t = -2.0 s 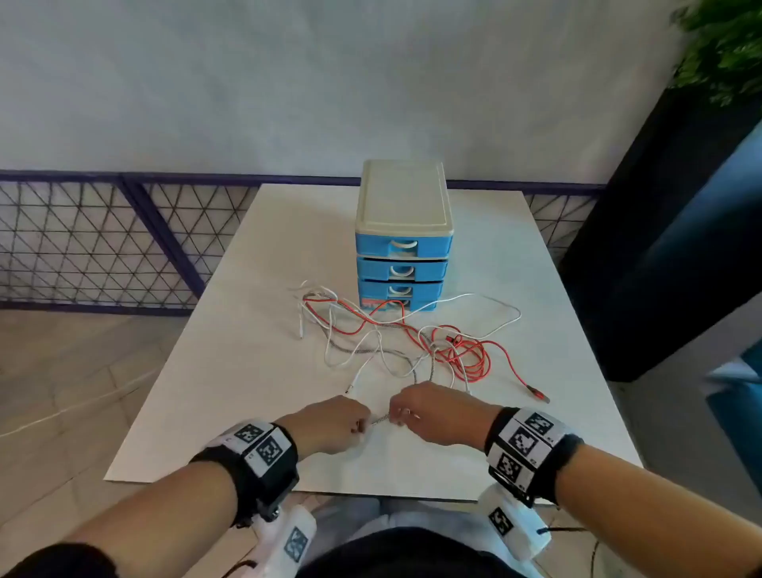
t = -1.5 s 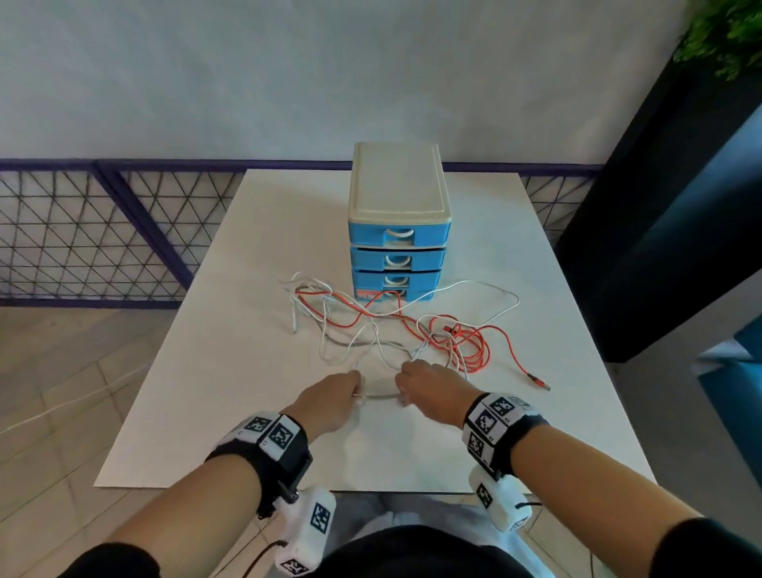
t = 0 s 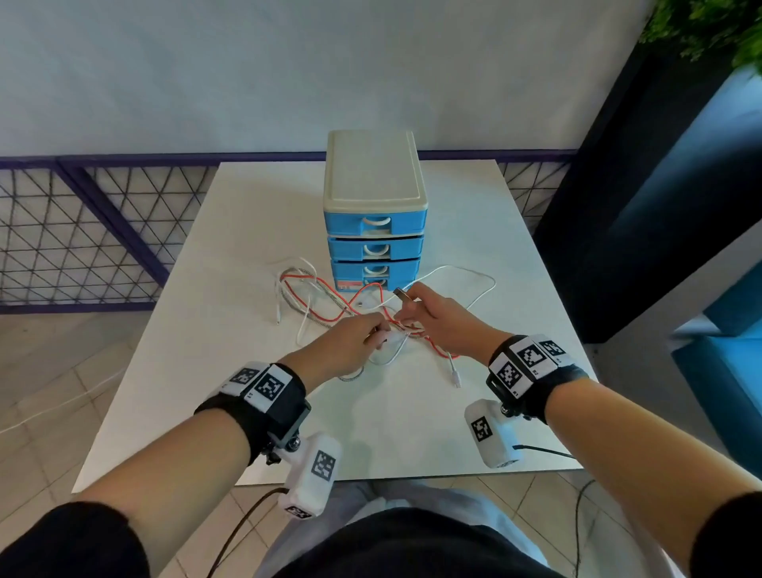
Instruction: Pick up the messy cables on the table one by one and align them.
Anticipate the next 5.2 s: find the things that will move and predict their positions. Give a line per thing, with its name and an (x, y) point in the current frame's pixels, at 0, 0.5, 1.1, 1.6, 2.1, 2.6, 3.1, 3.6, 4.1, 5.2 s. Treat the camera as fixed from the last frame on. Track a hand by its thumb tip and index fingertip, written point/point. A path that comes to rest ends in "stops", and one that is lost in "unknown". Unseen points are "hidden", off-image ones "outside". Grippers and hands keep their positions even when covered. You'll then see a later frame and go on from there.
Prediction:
bunch of red, white and grey cables: (375, 310) (397, 326) (385, 305) (374, 300) (392, 316) (390, 310) (394, 319) (380, 320) (383, 325) (375, 306)
left hand: (383, 331)/(384, 339) (392, 313)/(391, 296) (372, 303)/(374, 313) (332, 319)/(347, 308) (409, 299)/(399, 254) (413, 246)/(428, 268) (376, 341)/(375, 333) (386, 264)/(378, 271) (414, 288)/(404, 298) (313, 316)/(305, 306)
right hand: (409, 305)/(406, 310) (395, 240)/(388, 261) (413, 194)/(416, 207) (483, 141)/(482, 152) (465, 145)/(447, 166) (436, 161)/(422, 192) (428, 213)/(424, 243) (403, 235)/(394, 251) (403, 188)/(399, 216) (517, 174)/(522, 193)

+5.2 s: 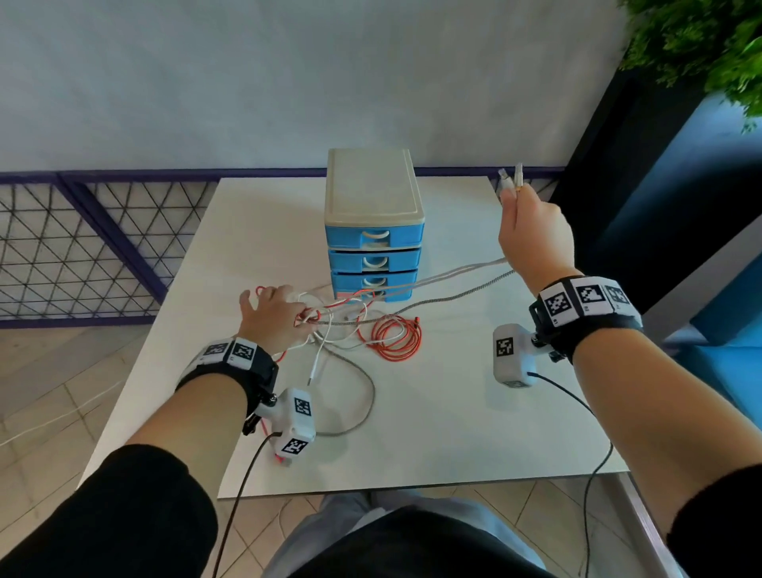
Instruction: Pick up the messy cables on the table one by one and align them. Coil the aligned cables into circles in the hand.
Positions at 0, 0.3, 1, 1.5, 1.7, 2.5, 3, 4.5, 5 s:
bunch of red, white and grey cables: (375, 316) (388, 331) (372, 313) (377, 332) (377, 328) (392, 328) (399, 326) (397, 338) (378, 325)
left hand: (314, 326)/(306, 317) (402, 317)/(393, 265) (321, 315)/(326, 317) (343, 329)/(335, 325) (323, 293)/(322, 303) (384, 274)/(392, 262) (418, 291)/(422, 291) (419, 297)/(418, 317) (374, 336)/(344, 347)
right hand: (510, 190)/(514, 208) (436, 172)/(431, 204) (470, 169)/(478, 189) (459, 200)/(470, 213) (466, 203)/(475, 218) (417, 232)/(401, 230) (408, 228)/(397, 234) (399, 224)/(388, 237) (408, 223)/(411, 250)

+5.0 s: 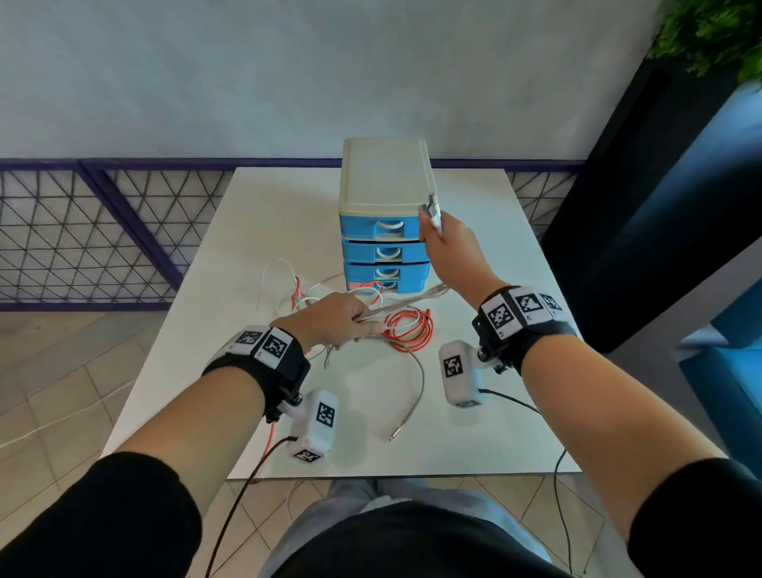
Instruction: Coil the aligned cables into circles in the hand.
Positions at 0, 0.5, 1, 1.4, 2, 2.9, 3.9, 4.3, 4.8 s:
bunch of red, white and grey cables: (391, 315) (387, 311) (389, 312) (379, 315) (382, 299) (386, 298) (384, 297) (384, 294) (373, 312)
left hand: (386, 326)/(355, 336) (336, 319)/(333, 322) (315, 306)/(309, 315) (357, 284)/(362, 287) (272, 320)/(292, 331) (390, 278)/(387, 262) (323, 307)/(303, 324) (343, 246)/(338, 267) (368, 220)/(365, 260)
right hand: (423, 213)/(426, 240) (465, 224)/(467, 225) (471, 221)/(486, 232) (372, 304)/(379, 285) (466, 229)/(465, 239) (442, 218)/(436, 226) (499, 230)/(496, 227) (428, 267)/(437, 247) (379, 260)/(390, 263)

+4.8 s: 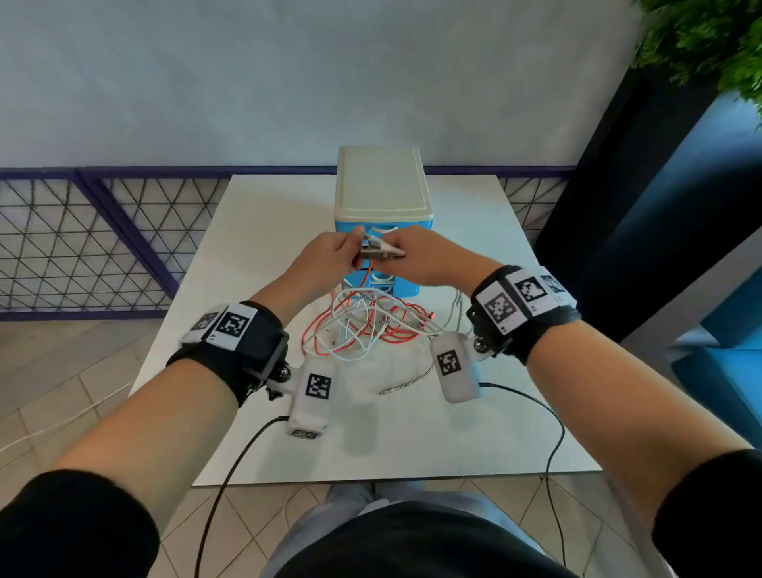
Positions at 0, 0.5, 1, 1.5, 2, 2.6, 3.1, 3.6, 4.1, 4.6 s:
bunch of red, white and grey cables: (369, 316) (382, 317) (381, 319) (388, 307) (383, 302) (388, 297) (377, 304) (392, 315) (394, 293) (396, 301)
left hand: (363, 225)/(361, 264) (317, 263)/(301, 289) (324, 275)/(327, 272) (396, 201)/(387, 161) (363, 188)/(395, 218) (375, 314)/(358, 315) (283, 327)/(265, 335) (409, 288)/(403, 257) (402, 274)/(392, 310) (400, 247)/(432, 282)
right hand: (375, 264)/(385, 267) (448, 226)/(445, 235) (428, 203)/(417, 212) (389, 187)/(391, 209) (389, 174)/(385, 192) (446, 185)/(441, 206) (515, 177)/(507, 194) (426, 190)/(426, 204) (480, 176)/(470, 187) (444, 181)/(439, 194)

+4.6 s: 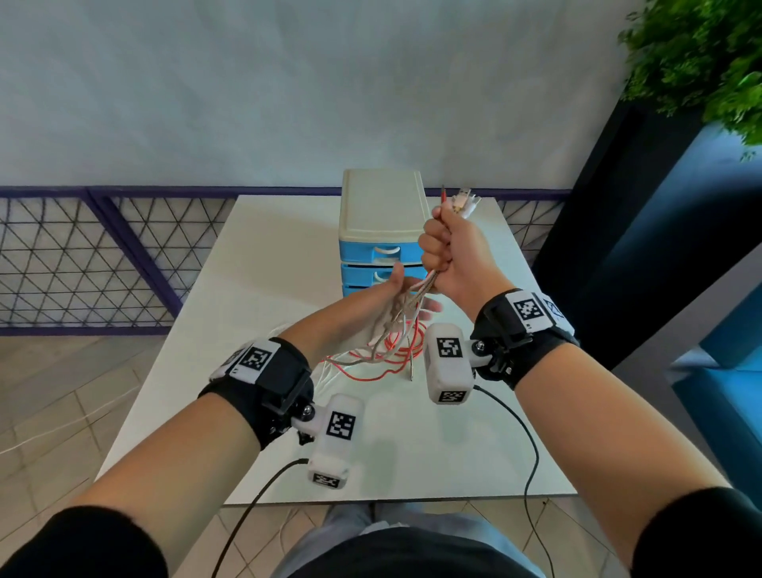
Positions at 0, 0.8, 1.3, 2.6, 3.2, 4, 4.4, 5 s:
bunch of red, white and grey cables: (399, 319) (397, 315) (401, 314) (392, 317) (378, 317) (400, 335) (385, 311) (393, 308)
left hand: (403, 268)/(434, 301) (393, 296)/(383, 312) (398, 299)/(393, 305) (390, 274)/(379, 292) (363, 285)/(360, 305) (403, 294)/(401, 304) (399, 294)/(390, 323) (404, 309)/(401, 337)
right hand: (445, 205)/(440, 218) (405, 245)/(408, 260) (401, 242)/(378, 261) (390, 279)/(383, 307) (405, 261)/(402, 285) (381, 259)/(388, 284) (400, 232)/(394, 257) (411, 224)/(405, 253)

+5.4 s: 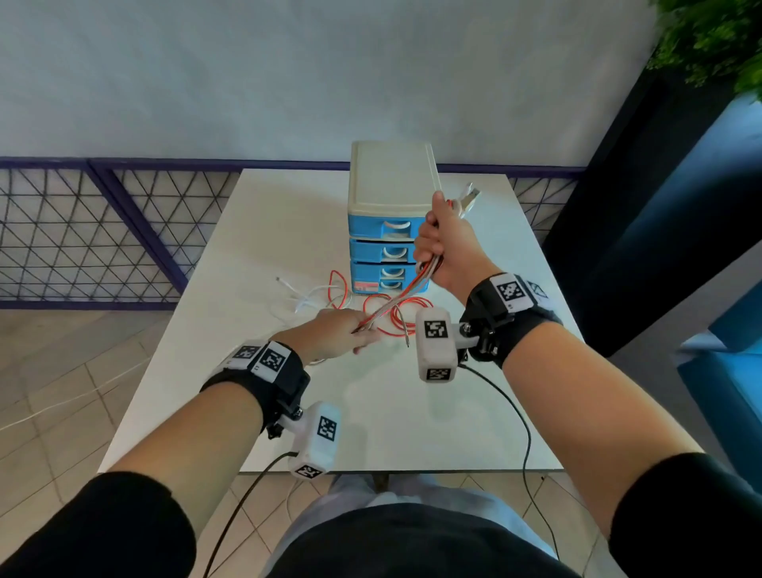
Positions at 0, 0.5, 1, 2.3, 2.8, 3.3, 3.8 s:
bunch of red, white and grey cables: (399, 298) (399, 285) (417, 311) (443, 272) (427, 284) (419, 295) (431, 277)
left hand: (380, 335)/(362, 347) (314, 354)/(297, 367) (391, 297)/(394, 291) (397, 279)/(390, 289) (405, 293)/(389, 293) (399, 301)/(396, 257) (388, 256)/(381, 286)
right hand: (439, 192)/(436, 220) (502, 150)/(495, 179) (437, 189)/(438, 219) (432, 221)/(416, 247) (399, 255)/(383, 275) (393, 306)/(382, 306) (412, 275)/(405, 277)

